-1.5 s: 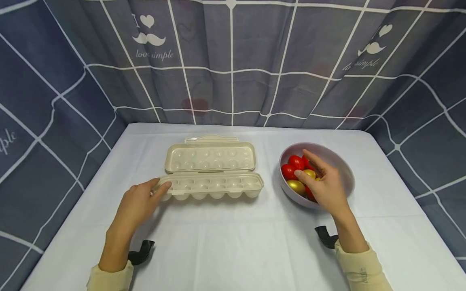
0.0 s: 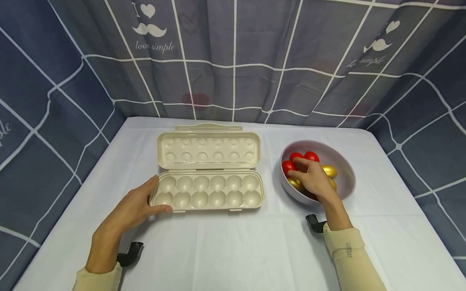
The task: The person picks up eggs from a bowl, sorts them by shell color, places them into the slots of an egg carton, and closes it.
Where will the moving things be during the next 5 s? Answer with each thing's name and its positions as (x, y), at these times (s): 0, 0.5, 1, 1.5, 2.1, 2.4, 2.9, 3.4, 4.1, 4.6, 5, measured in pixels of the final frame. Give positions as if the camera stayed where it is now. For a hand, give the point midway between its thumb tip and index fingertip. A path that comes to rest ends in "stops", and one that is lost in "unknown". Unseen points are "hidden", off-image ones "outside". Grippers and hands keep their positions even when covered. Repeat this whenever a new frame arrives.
red egg: (289, 168) (289, 169) (290, 167) (282, 155) (212, 179) (203, 180) stops
right hand: (290, 167) (288, 170) (291, 167) (282, 156) (210, 181) (199, 184) (197, 184) (199, 184) (250, 161) (288, 155) (298, 155)

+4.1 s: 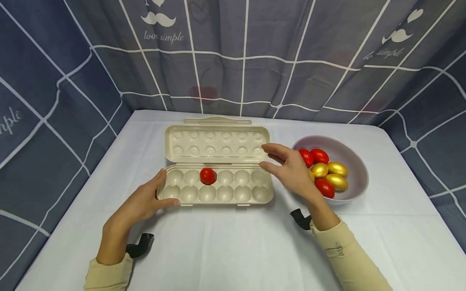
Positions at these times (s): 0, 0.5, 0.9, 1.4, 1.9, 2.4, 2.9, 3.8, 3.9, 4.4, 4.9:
red egg: (306, 158) (306, 158) (306, 158) (299, 160) (298, 163) (300, 161) (302, 152) (234, 169) (230, 172) (226, 173) (225, 175)
right hand: (260, 156) (298, 151) (308, 151) (303, 156) (297, 162) (299, 161) (302, 151) (233, 171) (229, 174) (223, 176) (223, 179)

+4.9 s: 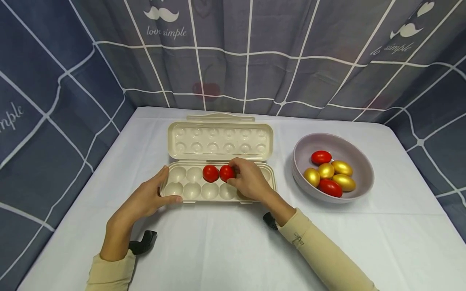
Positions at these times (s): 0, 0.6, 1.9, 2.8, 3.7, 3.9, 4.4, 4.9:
red egg: (321, 157) (321, 157) (321, 157) (321, 157) (313, 157) (308, 160) stops
right hand: (225, 176) (226, 175) (297, 155) (326, 150) (312, 156) (310, 158) stops

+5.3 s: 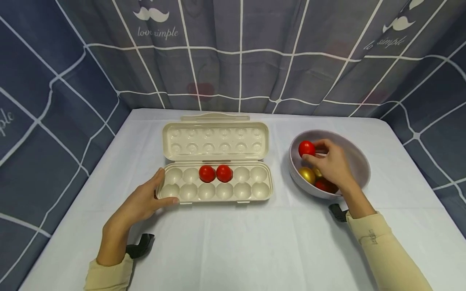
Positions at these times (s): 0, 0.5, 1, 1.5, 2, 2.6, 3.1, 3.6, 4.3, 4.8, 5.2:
red egg: (307, 150) (295, 147) (261, 164) (245, 171) (241, 172) stops
red egg: (325, 185) (325, 185) (325, 185) (325, 185) (325, 185) (325, 185) (325, 185) (325, 185) (325, 185) (323, 180) (320, 177)
right hand: (307, 151) (296, 148) (261, 165) (243, 174) (240, 177) (243, 173) (276, 168) (324, 170) (324, 173) (326, 175) (320, 175)

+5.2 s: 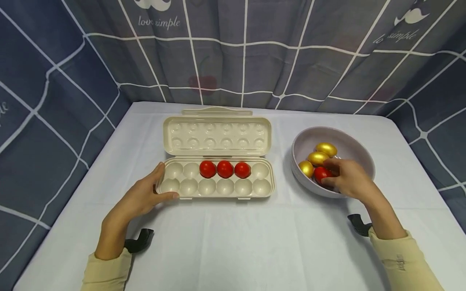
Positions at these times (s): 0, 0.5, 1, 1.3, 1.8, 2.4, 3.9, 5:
red egg: (323, 175) (322, 173) (320, 172) (319, 168) (323, 165) (317, 158) (260, 166) (259, 169)
right hand: (323, 173) (318, 176) (316, 172) (318, 169) (323, 166) (318, 160) (256, 168) (263, 167)

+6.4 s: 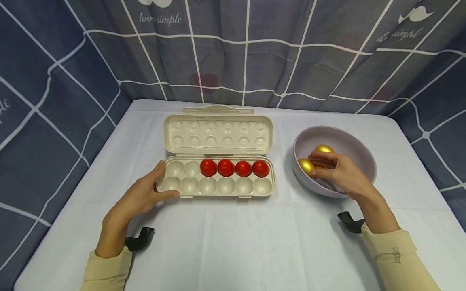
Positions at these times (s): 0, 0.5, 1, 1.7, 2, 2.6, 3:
gold egg: (307, 167) (305, 164) (306, 167) (307, 167) (308, 162) (313, 155) (309, 154)

